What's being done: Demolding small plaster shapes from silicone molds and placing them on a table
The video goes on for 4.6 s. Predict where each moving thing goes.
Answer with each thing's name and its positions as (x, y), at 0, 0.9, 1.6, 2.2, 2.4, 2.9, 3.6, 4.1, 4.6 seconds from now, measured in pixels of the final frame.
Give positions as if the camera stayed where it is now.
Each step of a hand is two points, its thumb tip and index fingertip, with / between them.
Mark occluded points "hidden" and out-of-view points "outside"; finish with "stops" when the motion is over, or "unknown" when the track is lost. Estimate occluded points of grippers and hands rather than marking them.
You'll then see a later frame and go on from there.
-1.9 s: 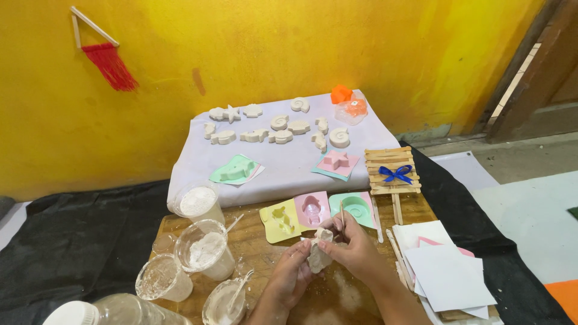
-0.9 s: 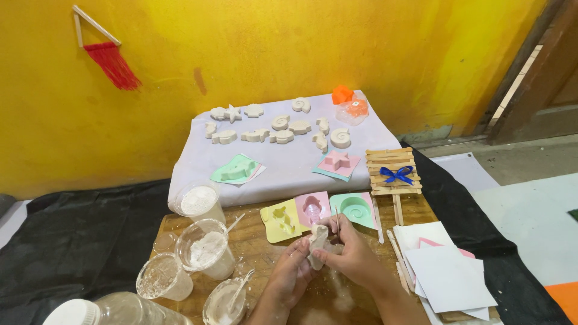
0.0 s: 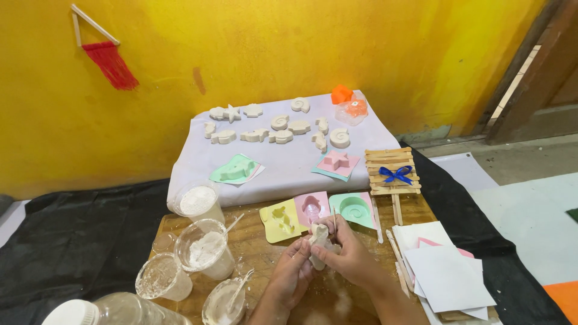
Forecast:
white plaster fish: (319, 245) (317, 247) (320, 250) (320, 250) (322, 251) (318, 249) (316, 246) (306, 237) (299, 230)
wooden craft stick: (335, 221) (338, 220) (346, 216) (346, 214) (345, 215) (345, 214) (345, 214) (337, 218) (348, 213)
left hand: (307, 241)/(321, 236) (307, 242)/(320, 236) (308, 243)/(322, 239) (311, 244)/(324, 237) (311, 245)/(322, 238) (306, 242)/(319, 238) (304, 241)/(316, 238) (290, 234)/(306, 226) (292, 234)/(291, 223)
right hand: (313, 248)/(314, 230) (320, 244)/(322, 233) (326, 232)/(334, 232) (325, 234)/(326, 229) (327, 233)/(323, 227) (325, 234)/(325, 225) (321, 235)/(324, 227) (307, 259)/(318, 232) (304, 256)/(307, 231)

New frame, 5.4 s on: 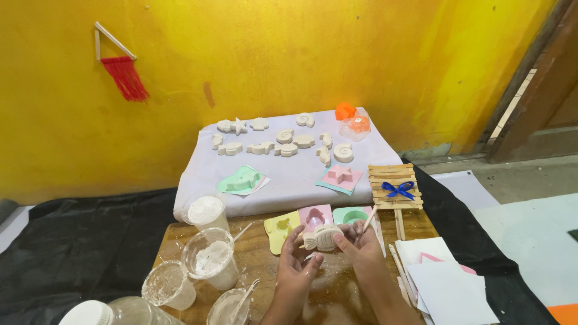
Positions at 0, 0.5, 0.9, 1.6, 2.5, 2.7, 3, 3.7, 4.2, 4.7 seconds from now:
white plaster fish: (322, 238) (325, 241) (322, 244) (322, 244) (321, 251) (322, 243) (314, 248) (315, 252) (314, 254) (306, 250)
wooden craft stick: (368, 219) (370, 220) (368, 219) (366, 220) (362, 220) (368, 221) (357, 226) (356, 221) (360, 222) (354, 225)
left hand: (322, 257)/(303, 228) (314, 261)/(311, 239) (303, 264)/(310, 241) (291, 246)/(297, 251) (301, 251)/(309, 256) (307, 253)/(310, 238) (320, 259)/(306, 242) (320, 261)/(309, 245) (319, 265)/(308, 246) (303, 255)/(308, 243)
right hand: (338, 236)/(352, 234) (339, 239)/(352, 233) (337, 241)/(351, 234) (337, 242)/(349, 234) (335, 245)/(347, 236) (335, 242)/(346, 234) (326, 247)/(343, 239) (333, 240)/(347, 240) (337, 238)/(352, 239) (331, 242)/(348, 245)

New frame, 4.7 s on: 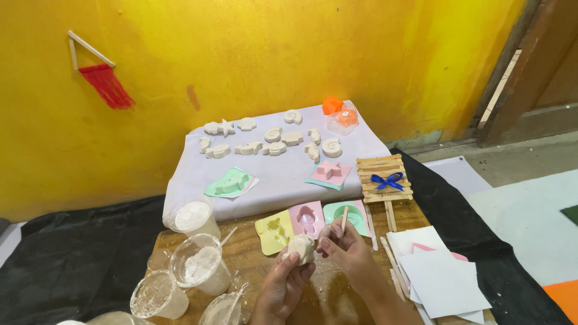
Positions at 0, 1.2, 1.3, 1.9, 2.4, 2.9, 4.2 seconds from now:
white plaster fish: (299, 249) (292, 251) (293, 251) (302, 249) (299, 247) (297, 248) (312, 242)
wooden craft stick: (344, 221) (325, 230) (335, 233) (345, 227) (349, 225) (318, 243) (348, 221)
left hand: (296, 254)/(301, 242) (289, 258)/(290, 243) (291, 259)/(290, 242) (308, 262)/(297, 239) (294, 254)/(298, 242) (289, 252)/(297, 245) (304, 252)/(301, 230)
right hand: (322, 240)/(339, 242) (329, 234)/(321, 249) (330, 237)/(325, 250) (315, 249)/(328, 241) (344, 230)/(335, 244) (326, 240)/(323, 250) (321, 238)/(339, 238)

